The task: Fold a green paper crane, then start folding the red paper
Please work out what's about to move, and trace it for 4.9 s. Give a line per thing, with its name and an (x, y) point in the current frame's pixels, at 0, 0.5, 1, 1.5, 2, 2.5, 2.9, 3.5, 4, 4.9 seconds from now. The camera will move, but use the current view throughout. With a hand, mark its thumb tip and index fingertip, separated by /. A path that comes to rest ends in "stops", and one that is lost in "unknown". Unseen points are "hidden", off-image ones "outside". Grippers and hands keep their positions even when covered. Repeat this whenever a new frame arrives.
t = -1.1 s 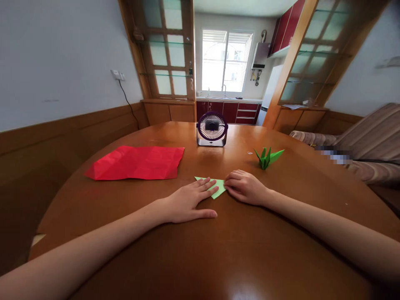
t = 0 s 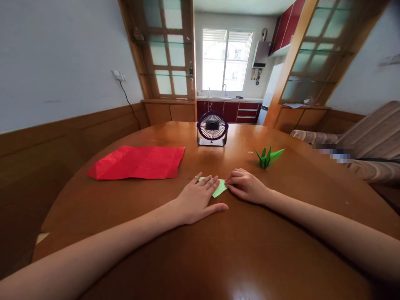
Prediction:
left hand: (227, 208)/(221, 182) (210, 200)/(202, 177) (221, 211)/(220, 182) (215, 223)/(224, 197) (216, 203)/(215, 181) (215, 193)/(212, 179) (209, 188)/(205, 179) (209, 188)/(205, 175) (204, 186)/(196, 169) (209, 182)/(211, 177)
right hand: (228, 186)/(225, 189) (228, 186)/(225, 189) (227, 186)/(225, 189) (228, 186)/(225, 188) (228, 187)/(221, 185) (235, 188)/(228, 188) (239, 186)/(238, 190) (230, 191)/(218, 184) (231, 191)/(218, 185) (226, 183)/(223, 179)

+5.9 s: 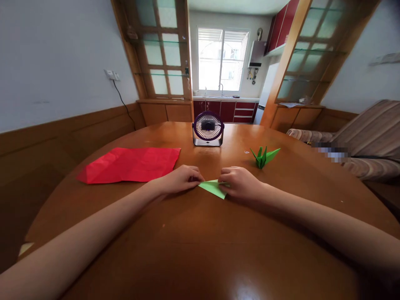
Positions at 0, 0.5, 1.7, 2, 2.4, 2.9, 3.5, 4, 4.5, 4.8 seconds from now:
left hand: (201, 183)/(205, 186) (198, 184)/(203, 187) (199, 186)/(201, 188) (199, 187)/(202, 189) (202, 192)/(209, 187) (201, 193)/(208, 189) (198, 190)/(203, 188) (193, 178)/(197, 179) (208, 195)/(217, 177) (211, 214)/(217, 181)
right hand: (221, 185)/(224, 189) (224, 194)/(214, 191) (229, 202)/(216, 198) (227, 203)/(214, 198) (228, 203)/(215, 199) (229, 199)/(218, 200) stops

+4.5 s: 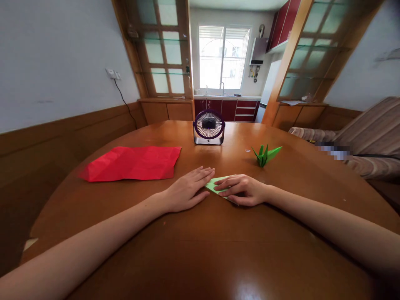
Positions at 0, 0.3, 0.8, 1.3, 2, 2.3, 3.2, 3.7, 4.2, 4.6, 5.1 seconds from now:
left hand: (209, 193)/(218, 175) (211, 212)/(217, 179) (211, 215)/(218, 181) (212, 214)/(218, 181) (216, 212)/(221, 186) (214, 199)/(221, 186) (202, 187)/(204, 184) (201, 183)/(201, 187) (201, 183)/(199, 184) (203, 185)/(198, 182) (197, 181)/(193, 174)
right hand: (230, 200)/(219, 199) (230, 199)/(220, 201) (231, 200)/(220, 202) (231, 200)/(221, 201) (233, 200)/(227, 201) (234, 199)/(227, 200) (234, 198)/(227, 199) (228, 196)/(218, 198) stops

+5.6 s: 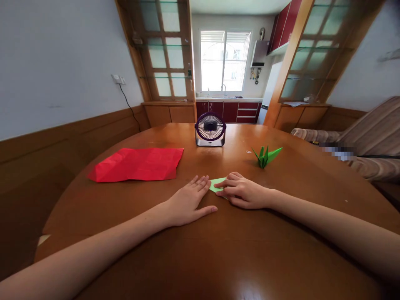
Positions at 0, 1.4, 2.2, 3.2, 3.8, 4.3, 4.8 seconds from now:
left hand: (216, 210)/(212, 184) (208, 187)/(205, 185) (202, 190)/(212, 190) (199, 189)/(203, 193) (209, 190)/(209, 192) (207, 185)/(207, 188) (207, 184)/(203, 186)
right hand: (229, 198)/(217, 198) (230, 190)/(222, 187) (234, 189)/(224, 191) (231, 194)/(221, 193) (227, 194)/(222, 194) (222, 185)/(228, 193) (223, 181)/(229, 185)

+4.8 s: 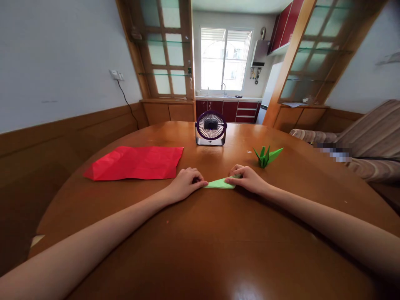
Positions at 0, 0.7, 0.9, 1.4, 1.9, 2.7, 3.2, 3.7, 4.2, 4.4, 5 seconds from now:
light green folded paper: (222, 183) (221, 183) (220, 183) (224, 190) (217, 197) (211, 193) (216, 183) (220, 183) stops
left hand: (208, 183)/(203, 186) (205, 184)/(201, 184) (205, 184)/(203, 185) (205, 184)/(204, 183) (218, 186)/(220, 184) (221, 183)/(221, 181) (208, 185)/(221, 183) (216, 185)/(220, 185) stops
right hand: (225, 181)/(230, 185) (226, 180)/(225, 172) (225, 182)/(219, 178) (224, 189)/(224, 190) (216, 190)/(225, 197) (225, 179)/(226, 181) (228, 183)/(226, 184) (234, 186)/(229, 186) (237, 187)/(229, 188) stops

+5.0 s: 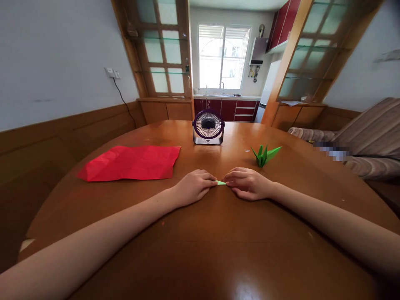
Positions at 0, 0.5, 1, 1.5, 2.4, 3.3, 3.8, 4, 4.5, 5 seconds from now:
light green folded paper: (219, 182) (217, 183) (212, 182) (208, 182) (208, 182) (208, 182) (206, 181) (204, 181) (213, 183) (215, 183)
left hand: (211, 186)/(220, 186) (210, 186)/(218, 187) (200, 188)/(210, 187) (197, 188)/(204, 188) (194, 189)/(203, 188) (194, 190)/(210, 183) (194, 184)/(189, 187) (192, 182)/(186, 185) (207, 186)/(215, 183) (211, 195)/(218, 183)

